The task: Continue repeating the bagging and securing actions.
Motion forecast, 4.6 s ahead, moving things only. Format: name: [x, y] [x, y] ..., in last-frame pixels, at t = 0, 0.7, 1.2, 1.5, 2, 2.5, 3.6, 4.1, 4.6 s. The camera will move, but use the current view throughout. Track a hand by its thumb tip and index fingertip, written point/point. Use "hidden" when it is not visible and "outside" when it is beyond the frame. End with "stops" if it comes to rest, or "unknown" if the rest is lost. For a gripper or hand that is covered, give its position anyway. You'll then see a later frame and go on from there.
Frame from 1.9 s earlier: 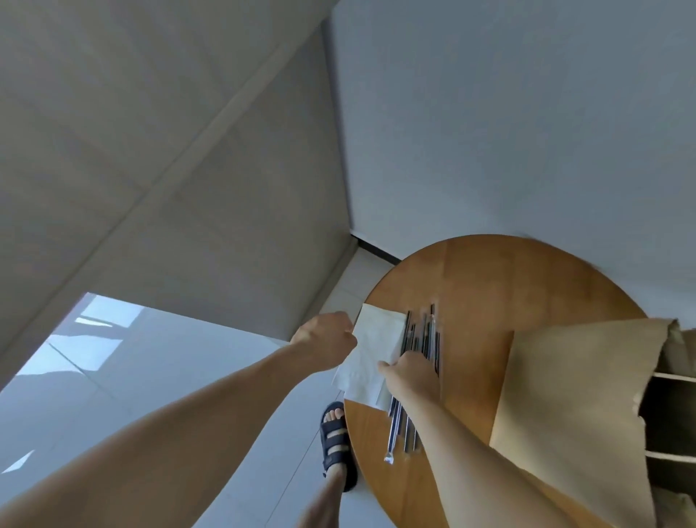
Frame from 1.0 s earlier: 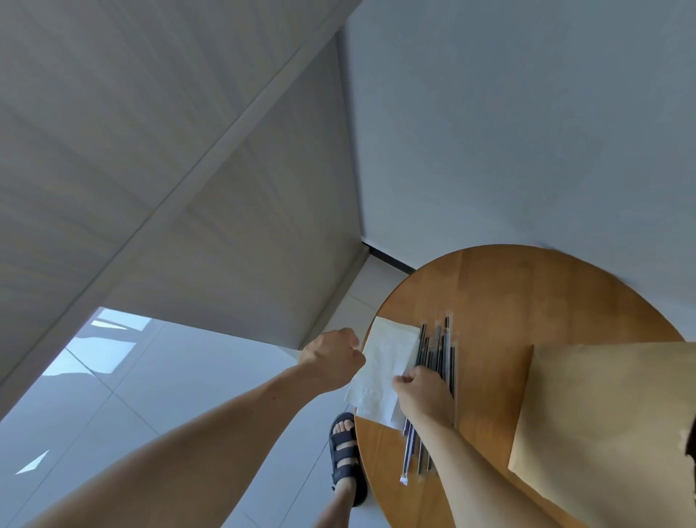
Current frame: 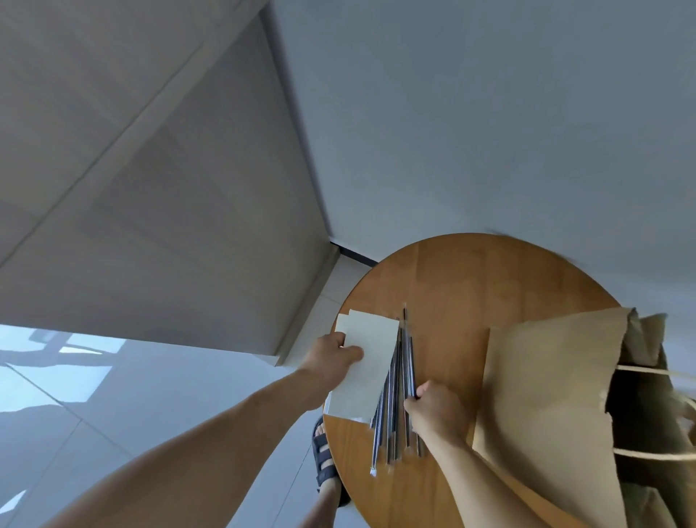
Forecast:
brown paper bag: [576, 414] [576, 414] [576, 414] [576, 414] [576, 414] [576, 414] [576, 414] [572, 440] [582, 450]
white paper napkin: [364, 365] [375, 357] [427, 309] [465, 290] [513, 345] [468, 338] [530, 349] outside [681, 353]
wrapped black straw: [414, 392] [418, 404] [448, 376] [641, 391] outside [611, 448] [633, 452] outside outside
left hand: [359, 352]/[361, 352] [368, 341]/[371, 341] [410, 310]/[432, 306] [471, 260]/[472, 271] [524, 331]/[525, 313] [469, 304]/[474, 295] [564, 284]/[548, 283] [649, 469]/[576, 394] [555, 389]/[555, 417]
right hand: [413, 399]/[414, 401] [404, 390]/[413, 396] [412, 336]/[419, 351] [477, 313]/[490, 327] [526, 337]/[537, 373] [498, 337]/[522, 321] [519, 341]/[522, 324] outside [670, 360]/[661, 330]

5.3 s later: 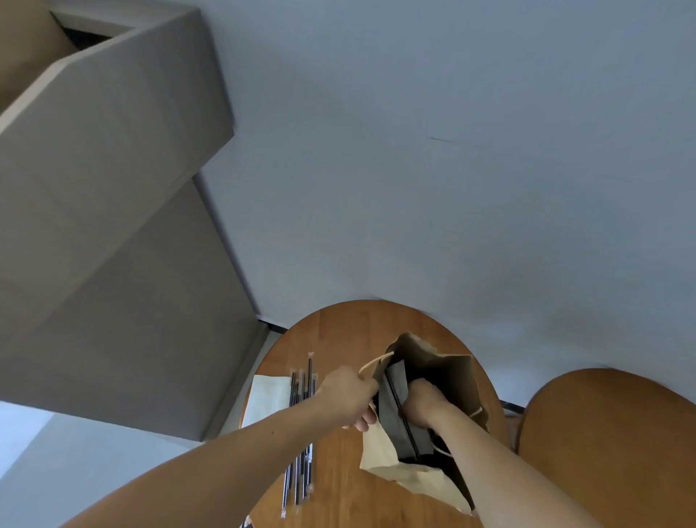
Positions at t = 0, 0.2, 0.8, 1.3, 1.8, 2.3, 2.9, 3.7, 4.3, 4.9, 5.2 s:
brown paper bag: [424, 430] [422, 423] [416, 429] [435, 447] [454, 425] [451, 416] stops
white paper napkin: [400, 412] [399, 417] [414, 419] hidden hidden hidden hidden hidden hidden hidden hidden
wrapped black straw: [402, 415] [400, 418] [415, 428] hidden hidden hidden hidden hidden hidden hidden hidden
left hand: [367, 389]/[372, 403] [370, 387]/[373, 401] [402, 406]/[397, 397] [431, 429]/[421, 436] [415, 383]/[414, 385] [414, 375]/[413, 378] stops
right hand: [401, 396]/[397, 402] [402, 407]/[401, 405] [464, 348]/[467, 349] [436, 401]/[423, 404] [456, 379]/[460, 379] [490, 430]/[485, 430] [480, 482]/[481, 491] [470, 486]/[475, 496] [475, 487]/[479, 491] [477, 498]/[484, 500] [469, 454]/[481, 456]

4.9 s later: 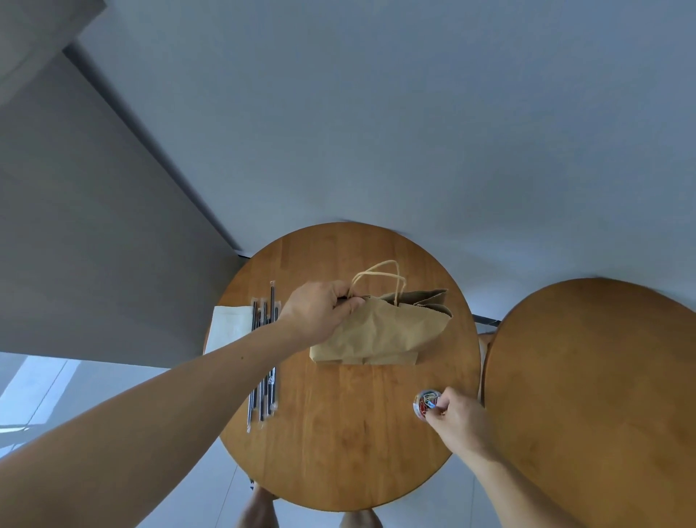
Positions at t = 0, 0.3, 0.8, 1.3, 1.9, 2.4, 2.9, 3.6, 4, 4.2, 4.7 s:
brown paper bag: [381, 331] [377, 329] [362, 335] [359, 331] [360, 331] [360, 330] [363, 332] [370, 332] [349, 311] [295, 272] hidden
blue paper clip: hidden hidden [376, 300] [376, 289] [362, 287] [359, 291] [361, 296] [364, 302] [339, 259] [273, 187] hidden
left hand: [358, 296]/[362, 300] [356, 295]/[360, 300] [355, 293]/[356, 300] [356, 293]/[355, 299] [348, 296]/[351, 296] [349, 293]/[349, 297] [351, 293]/[350, 298] [316, 324]/[321, 320] [281, 289]/[291, 280] [191, 245]/[203, 247] unknown
right hand: [432, 408]/[438, 409] [419, 369]/[429, 370] [372, 309]/[377, 297] [369, 296]/[377, 299] [364, 286]/[362, 277] [359, 286]/[360, 282] [358, 296]/[366, 292] [420, 316]/[421, 312] [416, 266]/[417, 274] [386, 199]/[392, 207] unknown

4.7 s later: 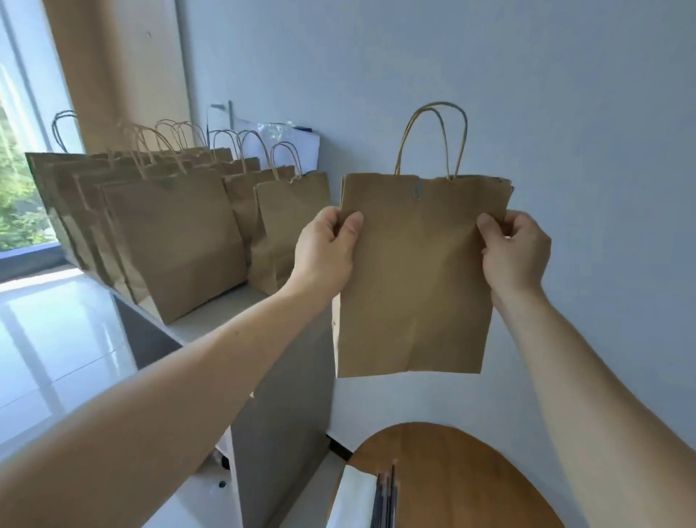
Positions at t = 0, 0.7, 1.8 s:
brown paper bag: [416, 272] [206, 227] [227, 259]
blue paper clip: [419, 191] [184, 153] [208, 205]
left hand: [357, 213]/[353, 234] [127, 175]/[128, 195] [175, 237]/[179, 244]
right hand: [483, 214]/[485, 219] [250, 169]/[251, 173] [259, 206]/[251, 197]

